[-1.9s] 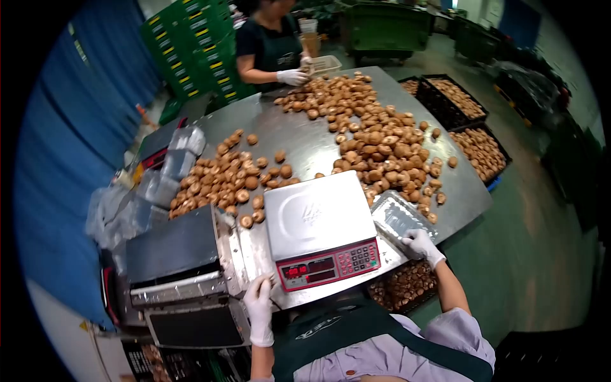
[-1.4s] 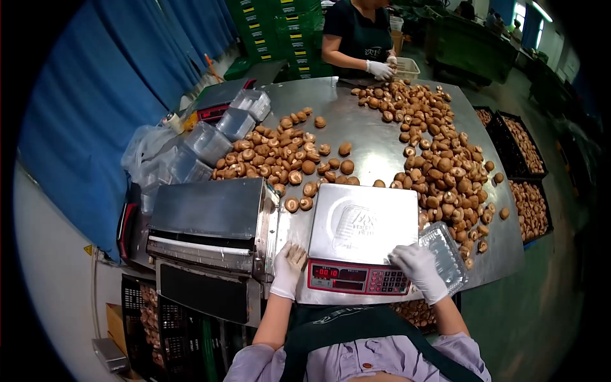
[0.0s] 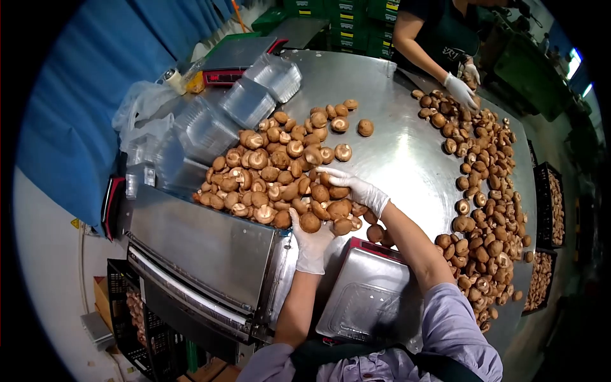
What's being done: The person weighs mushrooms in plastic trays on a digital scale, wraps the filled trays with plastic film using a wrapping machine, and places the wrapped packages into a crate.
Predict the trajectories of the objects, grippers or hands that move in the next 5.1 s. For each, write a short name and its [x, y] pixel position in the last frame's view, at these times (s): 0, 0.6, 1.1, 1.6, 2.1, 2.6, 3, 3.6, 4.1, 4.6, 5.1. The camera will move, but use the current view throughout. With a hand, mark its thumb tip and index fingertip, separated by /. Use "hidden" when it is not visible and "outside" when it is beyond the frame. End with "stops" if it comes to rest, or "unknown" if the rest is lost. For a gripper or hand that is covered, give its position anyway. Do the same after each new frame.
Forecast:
handful of brown mushrooms: [325, 203] [369, 252] [396, 324] [392, 321] [382, 317] [381, 331] [383, 325] [390, 342] [386, 328] [386, 332] [383, 325]
brown mushroom: hidden hidden [330, 283] [330, 283] [330, 283] [324, 260] [347, 210] hidden hidden hidden hidden
brown mushroom: hidden hidden hidden hidden hidden hidden hidden [410, 305] [306, 299] [304, 307] [302, 315]
left hand: [287, 209]/[311, 195] [352, 229]/[378, 227] [403, 320]/[416, 297] [372, 344]/[396, 319] [323, 273]/[319, 257] [326, 258]/[328, 248] [341, 217]/[352, 195] [396, 312]/[420, 302] [306, 294]/[312, 282] [307, 274]/[298, 259] [373, 310]/[376, 292]
right hand: [329, 180]/[315, 170] [371, 242]/[374, 210] [391, 333]/[405, 327] [417, 331]/[431, 318] [409, 293]/[414, 269] [411, 334]/[416, 322] [420, 332]/[429, 321] [416, 343]/[432, 319] [386, 360]/[391, 352] [408, 353]/[421, 344] [392, 340]/[411, 322]

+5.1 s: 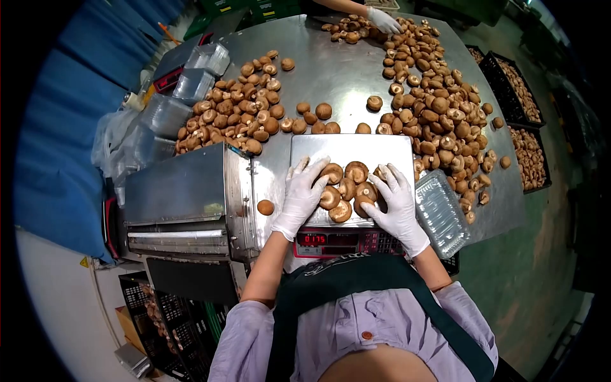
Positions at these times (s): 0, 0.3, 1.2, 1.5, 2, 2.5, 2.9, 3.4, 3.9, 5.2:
left hand: [328, 178]/[324, 161] [316, 186]/[322, 181] [319, 188]/[333, 175] [316, 189]/[324, 164] [341, 229]/[339, 211] [308, 217]/[303, 210] [328, 212]/[323, 175] [336, 210]/[333, 176] [334, 209]/[331, 175] [284, 186]/[279, 175]
right hand: [364, 207]/[371, 178] [369, 199]/[375, 176] [370, 207]/[375, 180] [370, 206]/[375, 180] [368, 212]/[375, 181] [368, 206]/[372, 181] [371, 202]/[378, 179] [366, 217]/[372, 183] [346, 199]/[346, 158] [405, 173]/[403, 170]

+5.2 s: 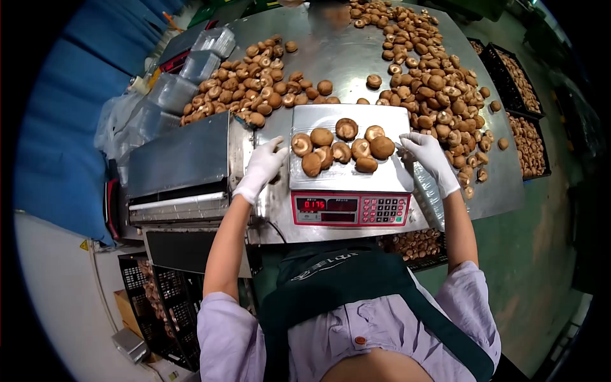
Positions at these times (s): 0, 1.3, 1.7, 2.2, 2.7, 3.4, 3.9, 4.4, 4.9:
clear plastic tray: [344, 152] [151, 174] [135, 181] [135, 181] [173, 163] [170, 166] [203, 244] [209, 254] [196, 281]
handful of brown mushrooms: [342, 150] [152, 173] [135, 180] [135, 180] [173, 162] [170, 165] [202, 244] [209, 254] [196, 285]
clear plastic wrapping film: hidden [178, 208] [176, 205] [121, 214] [180, 161] [176, 163] [202, 241] [208, 252] [193, 278]
left hand: [286, 149]/[281, 141] [148, 175]/[151, 171] [141, 217]/[146, 212] [88, 228]/[89, 230] [149, 158]/[149, 144] [142, 171]/[146, 178] [169, 248]/[171, 252] [194, 270]/[195, 267] [188, 281]/[194, 277]
right hand: [402, 140]/[401, 139] [190, 153]/[199, 156] [201, 205]/[189, 194] [138, 246]/[140, 247] [188, 142]/[188, 132] [191, 155]/[201, 164] [212, 248]/[225, 249] [217, 254]/[217, 247] [156, 234]/[158, 243]

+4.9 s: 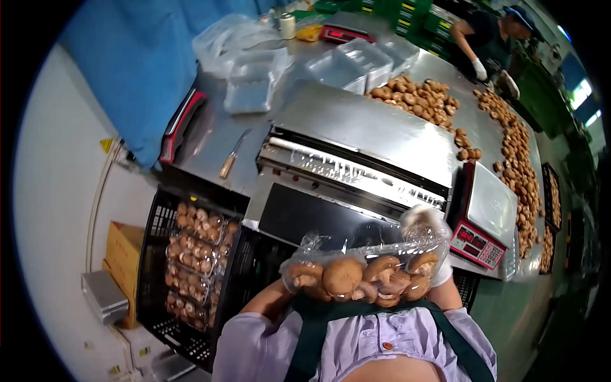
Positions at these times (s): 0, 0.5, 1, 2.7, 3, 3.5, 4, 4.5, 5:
clear plastic tray: [365, 274] [362, 271] [283, 260] hidden hidden hidden hidden hidden hidden
clear plastic tray: [512, 256] [512, 256] [512, 256] [512, 256] [512, 256] [513, 252] [506, 251] [530, 235] [493, 209]
handful of brown mushrooms: [365, 279] [362, 273] [283, 261] hidden hidden hidden hidden hidden hidden
clear plastic wrapping film: [365, 269] [360, 269] [282, 258] hidden hidden hidden hidden hidden hidden
left hand: [351, 272]/[354, 269] [317, 249]/[318, 243] [238, 261]/[239, 258] unknown
right hand: [432, 209]/[413, 218] [335, 240]/[325, 254] [303, 241]/[302, 247] unknown

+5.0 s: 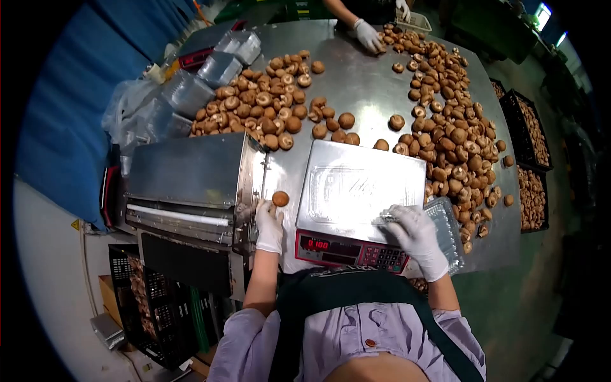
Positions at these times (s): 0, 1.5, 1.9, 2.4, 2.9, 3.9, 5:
handful of brown mushrooms: hidden [283, 111] [276, 114] [292, 108] [359, 156] [361, 191] [366, 189]
left hand: [270, 202]/[263, 197] [254, 133]/[276, 117] [254, 130]/[277, 121] [259, 109]/[287, 102] [341, 137]/[344, 133] [276, 224]/[275, 218] [360, 201]/[358, 175]
right hand: [389, 226]/[392, 214] [293, 75]/[288, 86] [279, 88]/[271, 93] [304, 78]/[289, 84] [383, 140]/[371, 128] [407, 198]/[416, 180] [384, 184]/[388, 163]

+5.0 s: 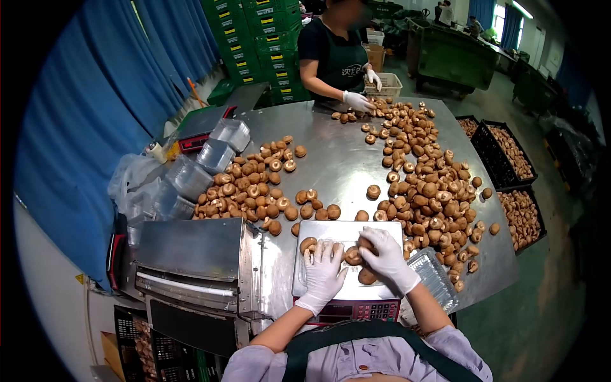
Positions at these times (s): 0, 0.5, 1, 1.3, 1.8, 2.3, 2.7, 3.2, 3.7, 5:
clear plastic tray: [346, 265] [346, 265] [346, 265] [346, 265] [346, 265] [346, 265] [346, 265] [342, 263] [313, 259] [170, 253]
handful of brown mushrooms: [347, 256] [346, 260] [343, 261] [343, 261] [343, 261] [343, 261] [343, 261] [342, 260] [313, 257] [170, 252]
brown mushroom: hidden hidden [275, 224] [277, 224] [331, 276] [330, 275] [330, 275] [327, 274] [298, 269] [163, 261]
left hand: [344, 266]/[338, 246] [335, 272]/[329, 249] [281, 229]/[271, 215] [281, 228]/[279, 218] [324, 271]/[329, 258] [270, 251]/[272, 243] [276, 253]/[276, 245] [297, 264]/[295, 256] [265, 257]/[264, 249] [143, 282]/[149, 280]
right hand: [361, 249]/[362, 232] [365, 257]/[367, 238] [398, 255]/[400, 241] [400, 258]/[402, 244] [389, 260]/[390, 246] [395, 262]/[396, 251] [400, 259]/[402, 248] [388, 258]/[389, 255] [365, 257]/[366, 254] [204, 297]/[202, 288]

